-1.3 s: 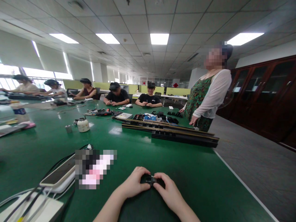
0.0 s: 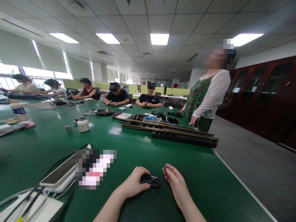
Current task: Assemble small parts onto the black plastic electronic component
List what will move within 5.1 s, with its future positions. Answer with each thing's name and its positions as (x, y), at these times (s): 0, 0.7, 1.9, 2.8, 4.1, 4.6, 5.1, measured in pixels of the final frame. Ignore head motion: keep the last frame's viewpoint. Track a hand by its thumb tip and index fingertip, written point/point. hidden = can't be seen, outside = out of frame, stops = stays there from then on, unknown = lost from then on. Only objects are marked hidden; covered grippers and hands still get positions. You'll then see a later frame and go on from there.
small gray wheel-shaped part: (165, 166) (170, 165) (171, 166) (170, 166) (154, 182) (153, 184) (154, 181)
right hand: (167, 168)/(166, 165) (172, 166)/(171, 164) (172, 165)/(172, 165) (172, 166)/(171, 164) (155, 185)/(152, 181) (155, 189)/(151, 183) (158, 188)/(155, 177)

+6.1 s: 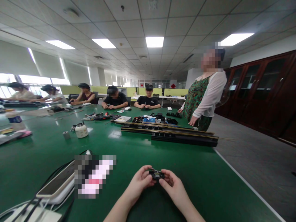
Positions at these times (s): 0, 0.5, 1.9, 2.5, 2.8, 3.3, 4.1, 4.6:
black plastic electronic component: (156, 175) (156, 174) (153, 181) stops
small gray wheel-shaped part: (157, 175) (157, 175) (154, 182) (154, 183) (154, 183) (155, 187) (155, 185) (156, 184)
left hand: (152, 176)/(152, 168) (148, 167)/(151, 165) (146, 167)/(155, 172) (148, 168)/(156, 174) (149, 169)/(157, 174) (150, 169)/(157, 176) (149, 169)/(154, 176) (148, 169)/(154, 175)
right hand: (160, 180)/(160, 171) (160, 179)/(160, 171) (161, 183)/(157, 175) (157, 187)/(154, 181) (157, 188)/(153, 181) (158, 191)/(154, 186) (157, 189)/(154, 185) (157, 188)/(154, 184)

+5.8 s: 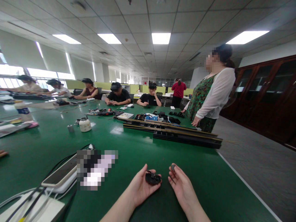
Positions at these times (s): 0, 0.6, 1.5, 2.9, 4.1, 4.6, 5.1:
black plastic electronic component: (153, 179) (153, 178) (154, 178) (156, 183) (163, 179) stops
left hand: (148, 164)/(155, 172) (148, 164)/(154, 172) (148, 165)/(154, 171) (151, 167)/(155, 173) (104, 175)/(101, 169) (100, 180)/(93, 171) (101, 183)/(92, 169)
right hand: (175, 167)/(174, 165) (179, 167)/(178, 166) (175, 167)/(175, 165) (157, 187)/(154, 182) (162, 183)/(163, 170) (161, 182)/(162, 169) (160, 185)/(162, 169)

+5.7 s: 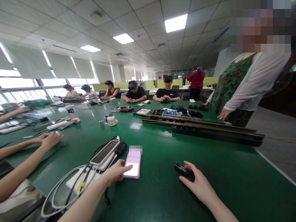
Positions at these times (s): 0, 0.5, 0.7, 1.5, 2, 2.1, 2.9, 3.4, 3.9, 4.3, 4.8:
left hand: (134, 165)/(128, 164) (134, 174)/(129, 164) (134, 174)/(129, 164) (136, 172)/(130, 166) (136, 173)/(129, 164) (135, 173)/(129, 163) (137, 172)/(130, 165) (126, 181)/(123, 171) (128, 187)/(125, 175) stops

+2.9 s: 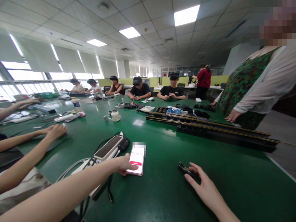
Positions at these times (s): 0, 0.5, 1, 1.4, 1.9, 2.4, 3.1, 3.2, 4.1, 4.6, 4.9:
left hand: (140, 169)/(132, 161) (128, 176)/(126, 167) (130, 183)/(128, 170) (130, 183)/(128, 170) (130, 184)/(128, 170) (132, 181)/(129, 167) (134, 181)/(131, 165) (134, 181)/(130, 165) (142, 180)/(139, 164) (143, 179)/(140, 166) (140, 177)/(137, 162)

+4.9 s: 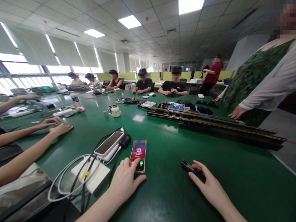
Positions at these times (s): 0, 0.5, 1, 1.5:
left hand: (142, 175)/(138, 159) (136, 174)/(129, 159) (141, 171)/(132, 156) (134, 166)/(127, 150)

